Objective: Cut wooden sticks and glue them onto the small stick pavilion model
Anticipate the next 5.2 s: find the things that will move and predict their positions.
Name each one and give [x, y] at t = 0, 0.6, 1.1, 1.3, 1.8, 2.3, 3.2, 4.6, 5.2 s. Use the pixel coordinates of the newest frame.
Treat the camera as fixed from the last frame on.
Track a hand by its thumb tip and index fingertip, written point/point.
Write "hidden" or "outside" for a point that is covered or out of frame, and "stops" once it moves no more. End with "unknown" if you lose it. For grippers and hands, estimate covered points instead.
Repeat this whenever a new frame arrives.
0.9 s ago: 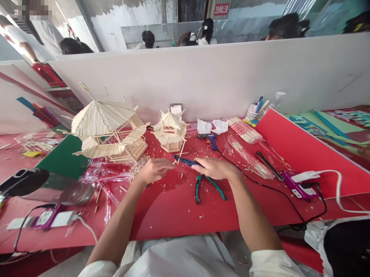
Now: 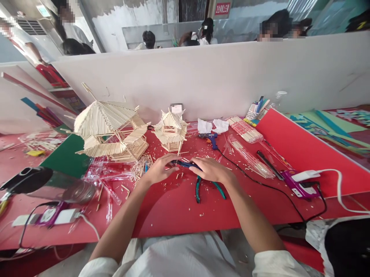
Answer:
blue-handled cutters: [187, 164] [184, 163] [183, 163] [184, 162] [203, 152] [201, 153] [208, 154] stops
thin wooden stick: [189, 160] [189, 160] [189, 160] [189, 160] [189, 160] [189, 160] [190, 165] [186, 171] [185, 171]
left hand: [178, 168]/[183, 159] [176, 165]/[180, 158] [175, 165]/[180, 158] [176, 165]/[180, 159] [175, 174]/[180, 172] [177, 175]/[179, 174] [175, 178]/[182, 174] stops
right hand: [190, 168]/[191, 167] [185, 165]/[191, 163] [184, 165]/[189, 163] [185, 164]/[191, 163] [202, 155]/[212, 151] [198, 157]/[204, 151] [193, 164]/[192, 164] [188, 173]/[187, 174] [189, 174]/[187, 177]

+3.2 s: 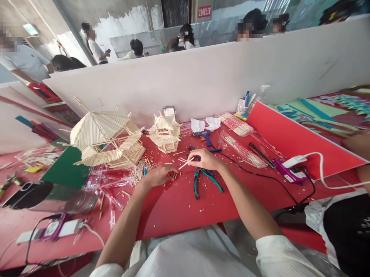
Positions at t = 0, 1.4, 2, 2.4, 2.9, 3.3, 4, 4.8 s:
thin wooden stick: [186, 164] [183, 170] [183, 171] [182, 164] [180, 160] [180, 158] [176, 164] [182, 156]
left hand: [173, 178]/[179, 174] [172, 177]/[179, 174] [173, 177]/[180, 174] [173, 170]/[178, 164] [177, 166]/[177, 161] [176, 166]/[176, 161] [173, 171]/[176, 164] [179, 164]/[179, 165]
right hand: [188, 163]/[188, 163] [185, 172]/[184, 173] [186, 173]/[184, 176] [182, 164]/[183, 164] [178, 162]/[181, 159] [177, 163]/[181, 160] [175, 167]/[178, 166] [178, 160]/[182, 157]

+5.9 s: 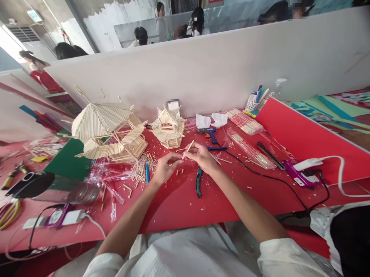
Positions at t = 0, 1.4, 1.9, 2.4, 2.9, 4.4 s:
left hand: [183, 162]/[181, 158] [184, 163]/[183, 167] [182, 164]/[182, 165] [184, 162]/[183, 164] [183, 163]/[182, 166] [179, 159]/[179, 163]
right hand: [184, 154]/[187, 150] [181, 158]/[184, 154] [183, 159]/[185, 155] [184, 158]/[186, 154] [181, 159]/[184, 156] [199, 151]/[201, 144]

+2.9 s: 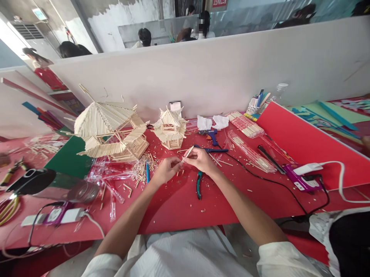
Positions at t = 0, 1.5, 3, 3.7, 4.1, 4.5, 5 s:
blue-handled cutters: [207, 150] [203, 150] hidden [186, 158] [184, 158] [189, 152] [189, 152]
thin wooden stick: [188, 153] [182, 149] [181, 148] [180, 149] [179, 150] [185, 143] [184, 143]
short wooden stick piece: [183, 160] [178, 157] [177, 156] [175, 156] [174, 156] hidden hidden
left hand: [184, 164]/[183, 167] [180, 159]/[180, 164] [178, 158]/[177, 163] [176, 158]/[175, 163] [174, 158]/[174, 162] [173, 171]/[171, 177] [176, 175]/[181, 172]
right hand: [182, 160]/[185, 157] [200, 152]/[202, 146] unknown

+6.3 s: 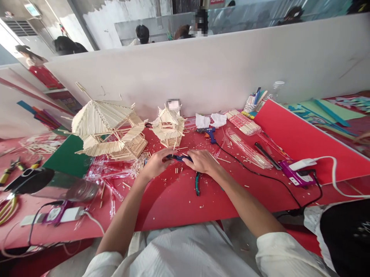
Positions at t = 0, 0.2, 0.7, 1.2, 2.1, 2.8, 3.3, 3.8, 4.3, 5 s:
blue-handled cutters: [182, 158] [181, 158] [200, 148] [204, 148] [207, 148] stops
left hand: [173, 161]/[178, 154] [173, 160]/[177, 154] [173, 164]/[176, 160] [176, 163]/[179, 160] [171, 171]/[177, 168] [172, 171]/[179, 166] [174, 171]/[180, 166] [174, 169]/[180, 163] [180, 162]/[180, 157] [174, 165]/[180, 165]
right hand: [183, 159]/[189, 159] [183, 158]/[188, 159] [199, 151]/[207, 149] [194, 151]/[198, 146] [186, 151]/[186, 154] [187, 151]/[187, 155] [187, 152]/[187, 155] [184, 163]/[184, 162] [180, 160]/[178, 161] [180, 163]/[178, 166]

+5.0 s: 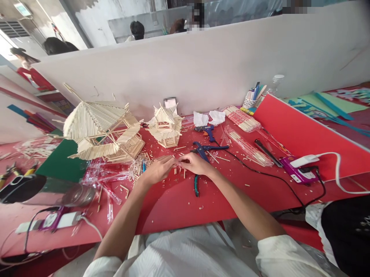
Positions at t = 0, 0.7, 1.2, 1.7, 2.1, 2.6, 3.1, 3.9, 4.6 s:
left hand: [172, 165]/[178, 165] [157, 160]/[162, 155] [169, 159]/[173, 155] [175, 159]/[176, 154] [172, 168]/[174, 165] [174, 174]/[177, 171] [174, 172]/[179, 169] [175, 171]/[180, 167] [176, 165]/[178, 162]
right hand: [177, 164]/[176, 167] [177, 160]/[175, 162] [177, 157]/[177, 156] [175, 156]/[174, 154] [180, 155]/[178, 151] [181, 154]/[180, 153] [181, 154]/[180, 153] [186, 166]/[183, 168] [187, 164]/[184, 165]

